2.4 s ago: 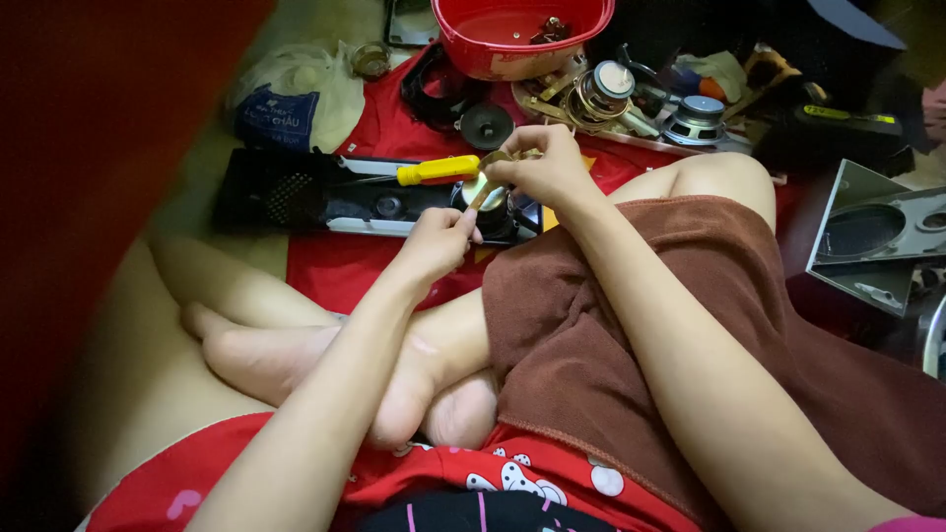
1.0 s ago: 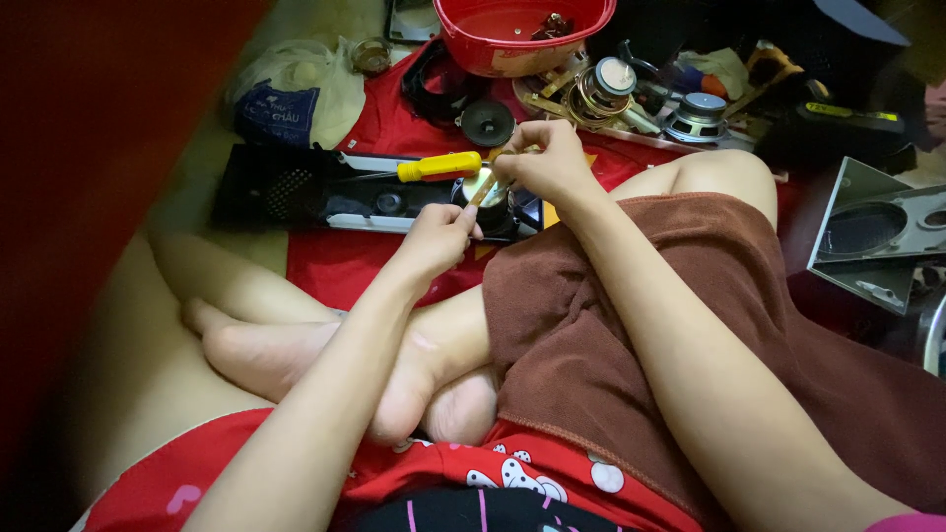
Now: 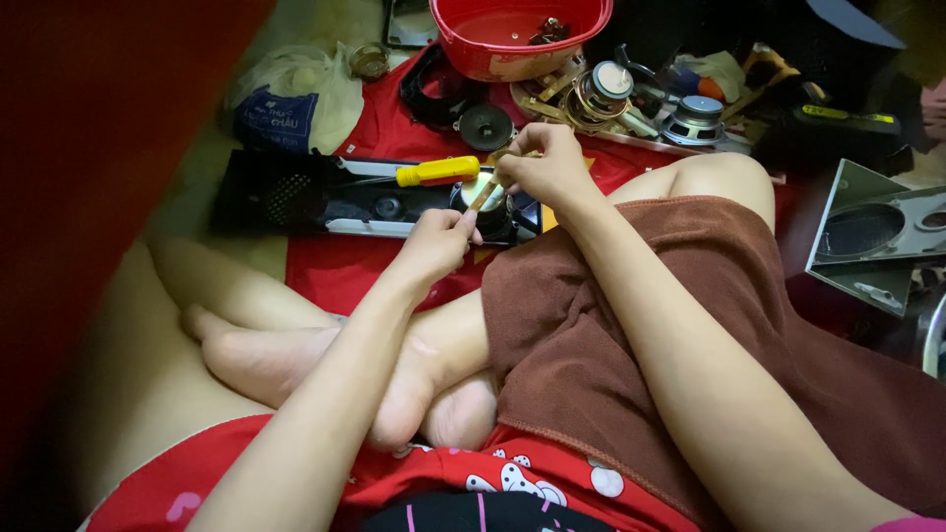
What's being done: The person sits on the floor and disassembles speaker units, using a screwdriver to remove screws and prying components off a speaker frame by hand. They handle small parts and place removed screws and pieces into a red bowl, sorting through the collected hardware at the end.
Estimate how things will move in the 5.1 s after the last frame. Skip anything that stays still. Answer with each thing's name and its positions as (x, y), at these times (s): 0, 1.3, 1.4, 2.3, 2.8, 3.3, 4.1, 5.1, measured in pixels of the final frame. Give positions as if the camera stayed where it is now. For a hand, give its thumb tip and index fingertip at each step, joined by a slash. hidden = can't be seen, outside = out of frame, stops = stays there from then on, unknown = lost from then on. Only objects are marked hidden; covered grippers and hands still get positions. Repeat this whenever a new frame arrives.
small thin brownish scraping piece: (501, 166) (508, 179) (507, 178) (505, 181) stops

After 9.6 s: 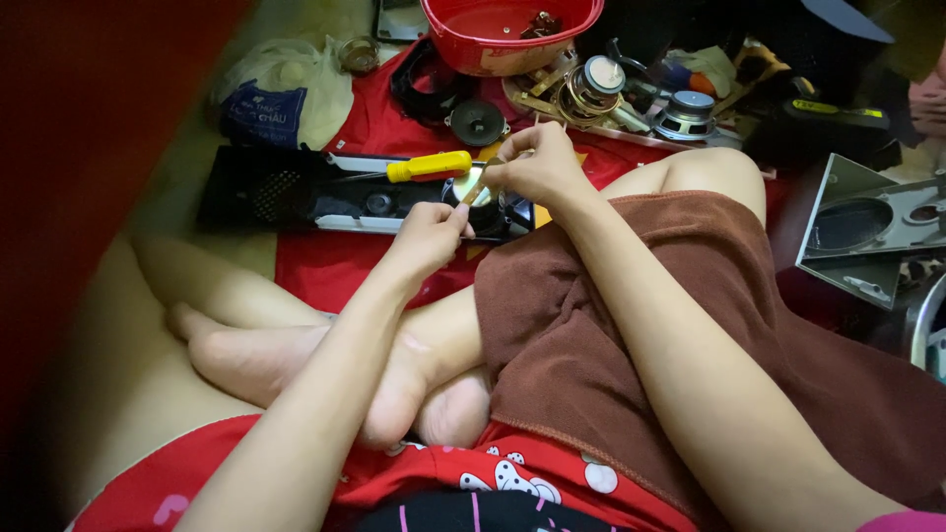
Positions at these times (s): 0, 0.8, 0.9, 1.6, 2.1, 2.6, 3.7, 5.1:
narrow green and tan circuit board: (477, 189) (480, 187) (482, 186) (481, 185) (481, 185) (481, 185) (481, 185) (467, 140)
small thin brownish scraping piece: (492, 171) (494, 176) (495, 174) (496, 174) (497, 173) (498, 172) (496, 175) (473, 156)
left hand: (462, 208)/(472, 237) (464, 207)/(474, 237) (463, 207)/(473, 238) (462, 207)/(472, 237) (462, 208)/(472, 237) (462, 207)/(474, 237) (462, 206)/(472, 239) (435, 167)/(450, 190)
right hand: (486, 179)/(494, 173) (487, 172)/(497, 166) (490, 174)/(498, 168) (492, 174)/(498, 169) (493, 172)/(501, 170) (494, 170)/(498, 167) (493, 171)/(499, 169) (472, 158)/(484, 93)

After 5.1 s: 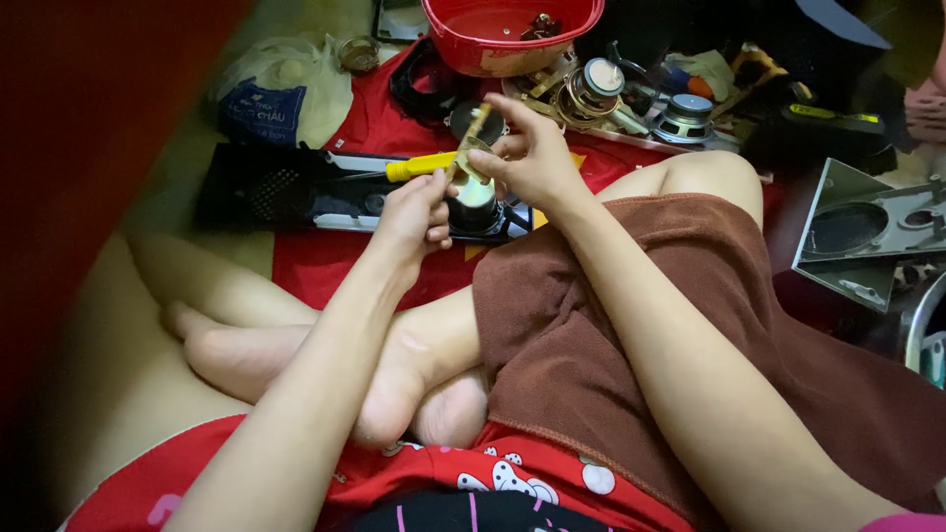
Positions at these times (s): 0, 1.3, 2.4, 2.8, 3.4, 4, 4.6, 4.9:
narrow green and tan circuit board: (469, 142) (469, 163) (482, 182) (493, 145) (504, 141) (517, 142) (487, 181) (488, 196)
small thin brownish scraping piece: (475, 158) (490, 147) (499, 154) (486, 164) (497, 178) (512, 196) (488, 222) (488, 206)
left hand: (436, 168)/(451, 191) (445, 175)/(458, 200) (470, 203)/(489, 228) (470, 171)/(490, 184) (485, 157)/(503, 184) (495, 139)/(511, 181) (470, 183)/(481, 213) (473, 208)/(487, 239)
right hand: (473, 160)/(486, 95) (493, 140)/(496, 118) (504, 141)/(508, 133) (484, 166)/(502, 117) (488, 167)/(520, 123) (516, 181)/(557, 106) (486, 216)/(515, 165) (496, 201)/(511, 181)

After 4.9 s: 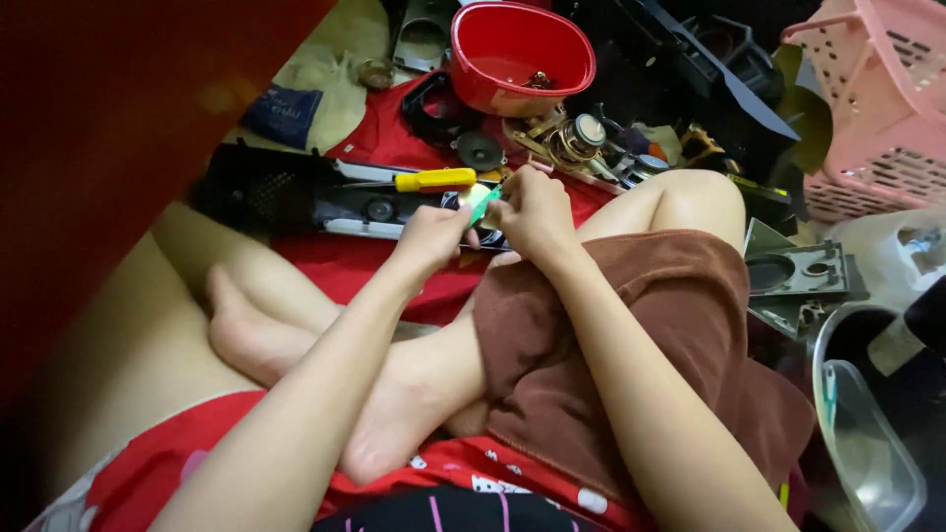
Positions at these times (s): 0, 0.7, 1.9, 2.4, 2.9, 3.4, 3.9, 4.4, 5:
narrow green and tan circuit board: (483, 205) (427, 177) (460, 209) stops
small thin brownish scraping piece: (487, 212) (488, 183) (487, 194) (479, 196) (484, 194) (480, 199) stops
left hand: (467, 214)/(476, 245) (410, 187)/(429, 202) (447, 207)/(446, 237) stops
right hand: (491, 210)/(505, 195) (485, 191)/(498, 176) (481, 203)/(490, 204) (474, 206)/(482, 204) (481, 203)/(488, 200) (475, 207)/(480, 201) (474, 207)/(479, 202) (475, 209)/(479, 202) (475, 212)/(489, 199)

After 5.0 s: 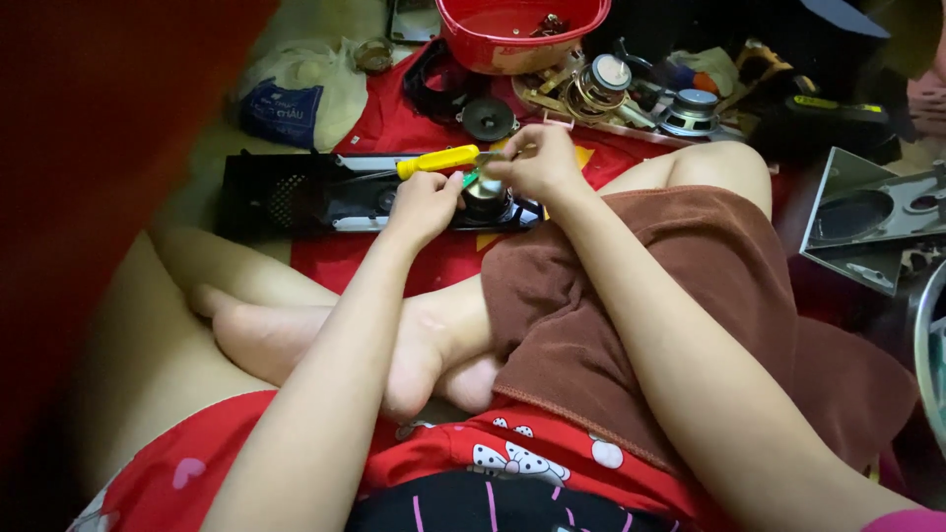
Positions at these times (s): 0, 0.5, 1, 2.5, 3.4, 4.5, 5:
small thin brownish scraping piece: (491, 160) (486, 179) (480, 187) (484, 177) (482, 182) (489, 145) (481, 178)
right hand: (488, 174)/(502, 158) (484, 183)/(497, 169) (479, 196)/(486, 179) (484, 184)/(491, 173) (480, 194)/(484, 180) (489, 151)/(493, 142) (484, 182)/(489, 178)

